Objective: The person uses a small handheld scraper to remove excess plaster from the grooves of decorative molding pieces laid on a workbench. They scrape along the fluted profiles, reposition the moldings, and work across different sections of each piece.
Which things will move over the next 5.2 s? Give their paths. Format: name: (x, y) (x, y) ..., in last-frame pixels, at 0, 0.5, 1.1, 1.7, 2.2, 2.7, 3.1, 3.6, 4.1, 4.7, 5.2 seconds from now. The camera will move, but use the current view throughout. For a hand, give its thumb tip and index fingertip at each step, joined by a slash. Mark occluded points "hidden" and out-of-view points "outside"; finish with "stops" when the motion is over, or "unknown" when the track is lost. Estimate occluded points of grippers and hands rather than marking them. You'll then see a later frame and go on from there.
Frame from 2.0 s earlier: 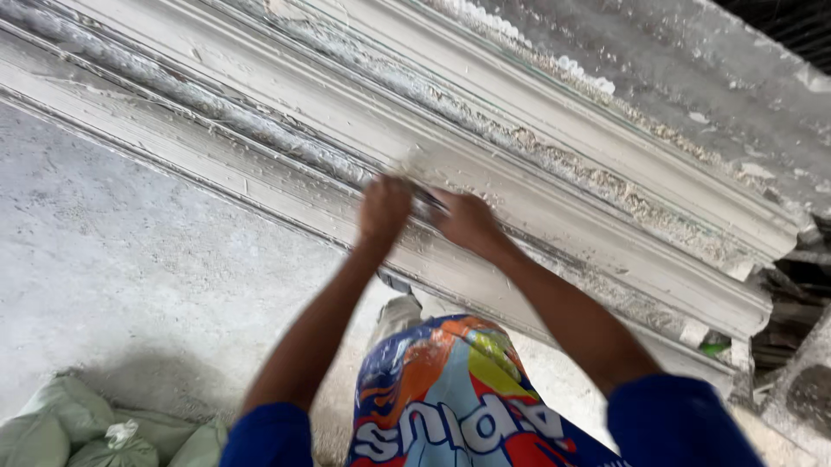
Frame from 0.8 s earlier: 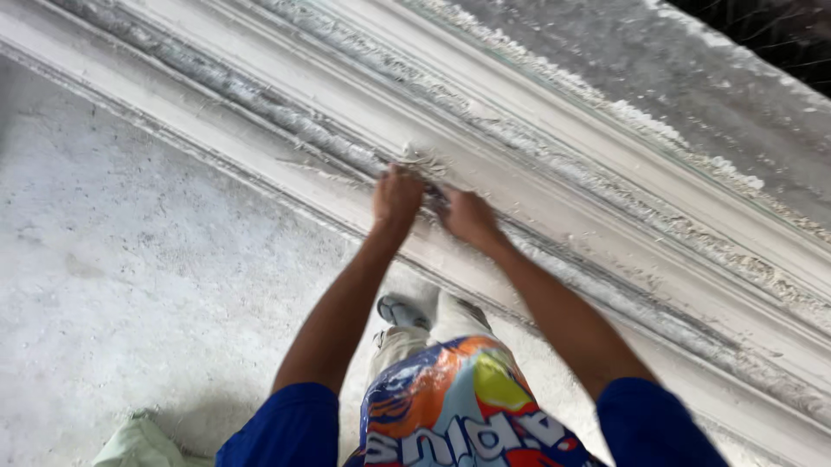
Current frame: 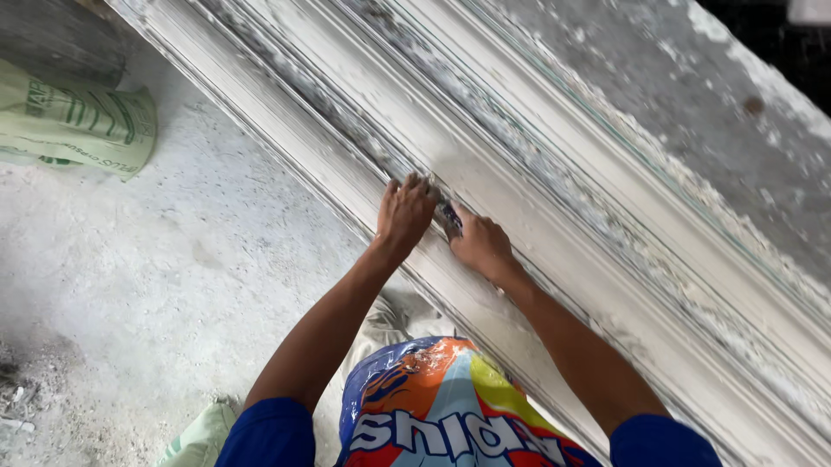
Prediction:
small metal scraper with purple handle: (443, 210) (331, 117) (283, 64) (332, 97) (301, 51) (247, 33) (259, 1) (341, 85) (413, 146) (431, 166) (388, 123)
left hand: (428, 199)/(431, 193) (314, 110)/(317, 107) (280, 65)/(287, 65) (283, 75)/(288, 47) (212, 63)/(219, 51) (240, 53)/(253, 58) outside (322, 63)/(346, 83) (395, 137)/(411, 145) (419, 155)/(421, 158) (373, 108)/(388, 120)
right hand: (458, 236)/(454, 200) (337, 126)/(335, 101) (287, 80)/(294, 53) (321, 93)/(332, 88) (289, 46)/(301, 52) (218, 88)/(232, 55) (376, 172)/(403, 165) (380, 175)/(412, 175) (376, 179)/(408, 186) (369, 178)/(405, 177) (434, 265)/(456, 268)

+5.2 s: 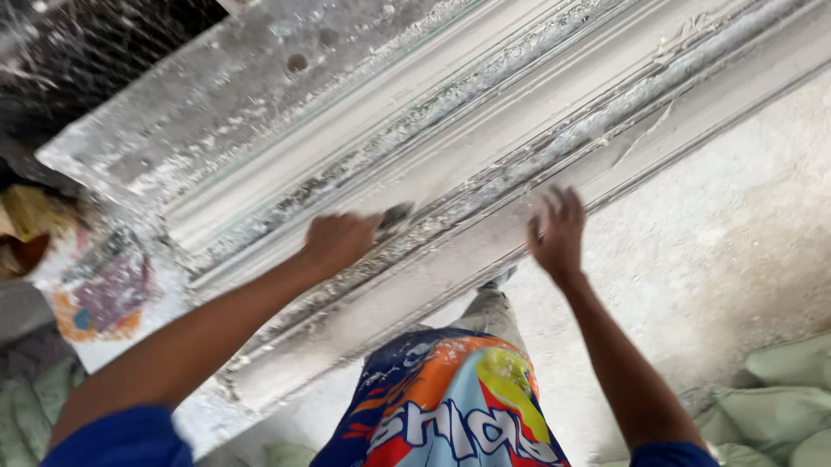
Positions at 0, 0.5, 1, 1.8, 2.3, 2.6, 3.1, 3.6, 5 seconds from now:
small metal scraper with purple handle: (386, 221) (425, 203) (510, 148) (549, 120) (656, 44) (578, 101) (664, 46) outside outside
left hand: (370, 231)/(381, 221) (407, 215)/(421, 196) (489, 163)/(501, 155) (544, 126)/(521, 150) (642, 49)/(644, 45) (568, 112)/(568, 101) (646, 60)/(654, 41) outside outside
right hand: (532, 213)/(541, 192) (594, 134)/(606, 105) (600, 140)/(612, 108) (748, 31)/(760, 4) (763, 20)/outside (769, 17)/outside (765, 29)/outside (789, 28)/outside outside

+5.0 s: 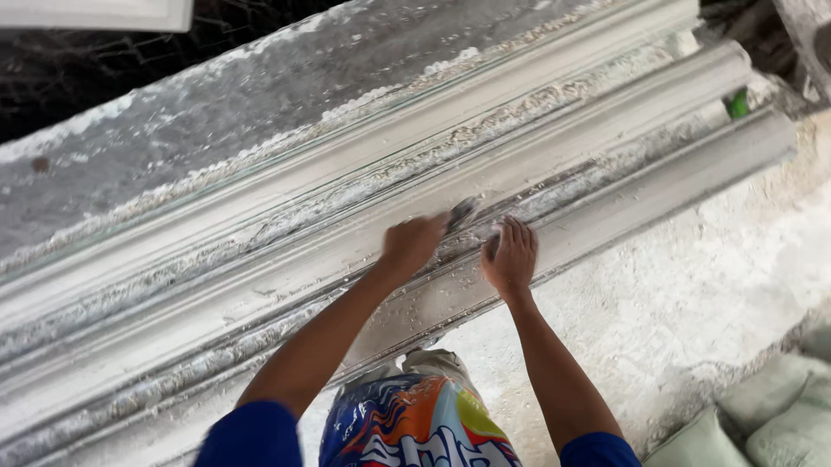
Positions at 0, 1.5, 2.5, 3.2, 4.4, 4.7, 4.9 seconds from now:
small metal scraper with purple handle: (453, 218) outside outside outside outside outside outside
left hand: (442, 230)/(448, 215) outside outside outside outside outside outside
right hand: (493, 238)/(500, 222) outside outside outside outside outside (66, 393)/(83, 374)

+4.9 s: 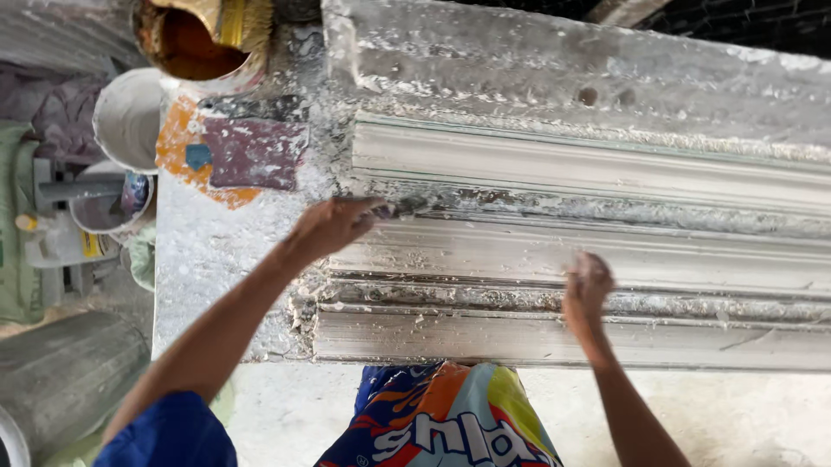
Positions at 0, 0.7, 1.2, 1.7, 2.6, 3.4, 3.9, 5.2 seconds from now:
small metal scraper with purple handle: (393, 209) (372, 220) (517, 225) (585, 223) (678, 226) (695, 240) (652, 243) (760, 233)
left hand: (377, 217)/(386, 205) (336, 226)/(364, 214) (494, 230)/(504, 226) (563, 228)/(559, 227) (658, 233)/(656, 220) (679, 245)/(671, 240) (654, 260)/(643, 243) (749, 239)/(760, 224)
right hand: (574, 261)/(576, 250) (605, 286)/(636, 271) (608, 289)/(634, 271) (597, 283)/(633, 270) (702, 291)/(729, 275) (713, 292)/(740, 276) (699, 291)/(730, 280) outside

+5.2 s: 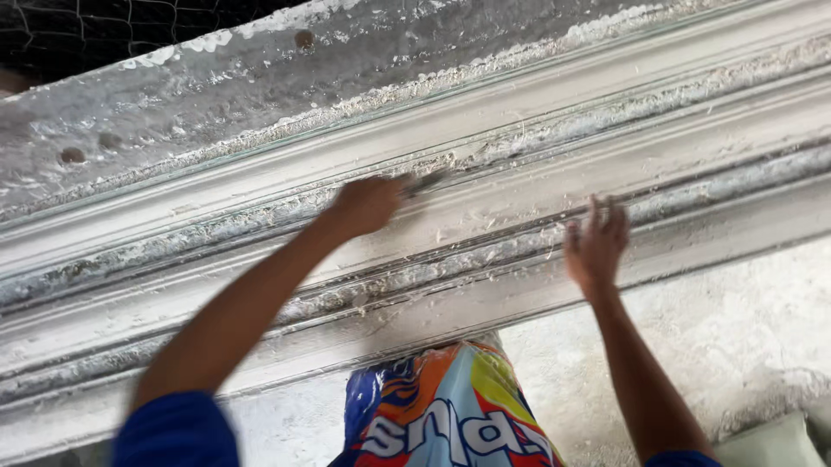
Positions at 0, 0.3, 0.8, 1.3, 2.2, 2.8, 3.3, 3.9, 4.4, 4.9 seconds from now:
small metal scraper with purple handle: (414, 185) (369, 198) (400, 198) (605, 149) (557, 138) (668, 112) (572, 159) (576, 136) (753, 84) (643, 116)
left hand: (399, 198)/(415, 175) (350, 214)/(359, 197) (370, 217)/(400, 198) (604, 153)/(595, 152) (546, 152)/(553, 135) (652, 118)/(662, 105) (542, 180)/(575, 156) (567, 150)/(560, 144) (741, 92)/(730, 91) (647, 119)/(618, 138)
right hand: (569, 221)/(594, 194) (575, 217)/(601, 192) (582, 213)/(607, 186) (583, 215)/(608, 189) (660, 198)/(681, 167) (720, 177)/(749, 149) (709, 180)/(739, 155) (699, 184)/(725, 161) (723, 189)/(736, 162) outside

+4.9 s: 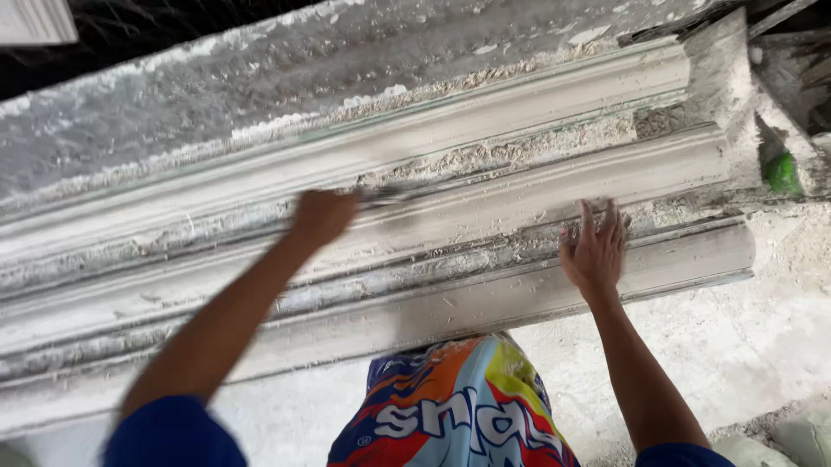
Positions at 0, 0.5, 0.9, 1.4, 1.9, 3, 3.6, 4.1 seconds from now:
small metal scraper with purple handle: (370, 197) (374, 199) (457, 183) (437, 188) (487, 179) (527, 178) (614, 143) (683, 133)
left hand: (366, 202)/(350, 215) (366, 211)/(361, 198) (447, 194)/(442, 184) (433, 194)/(430, 182) (465, 192)/(468, 173) (499, 183)/(515, 170) (589, 142)/(600, 132) (689, 127)/(674, 130)
right hand: (562, 224)/(586, 194) (561, 233)/(588, 202) (566, 235)/(589, 206) (563, 236)/(586, 209) (562, 239)/(585, 214) (552, 242)/(575, 215) stops

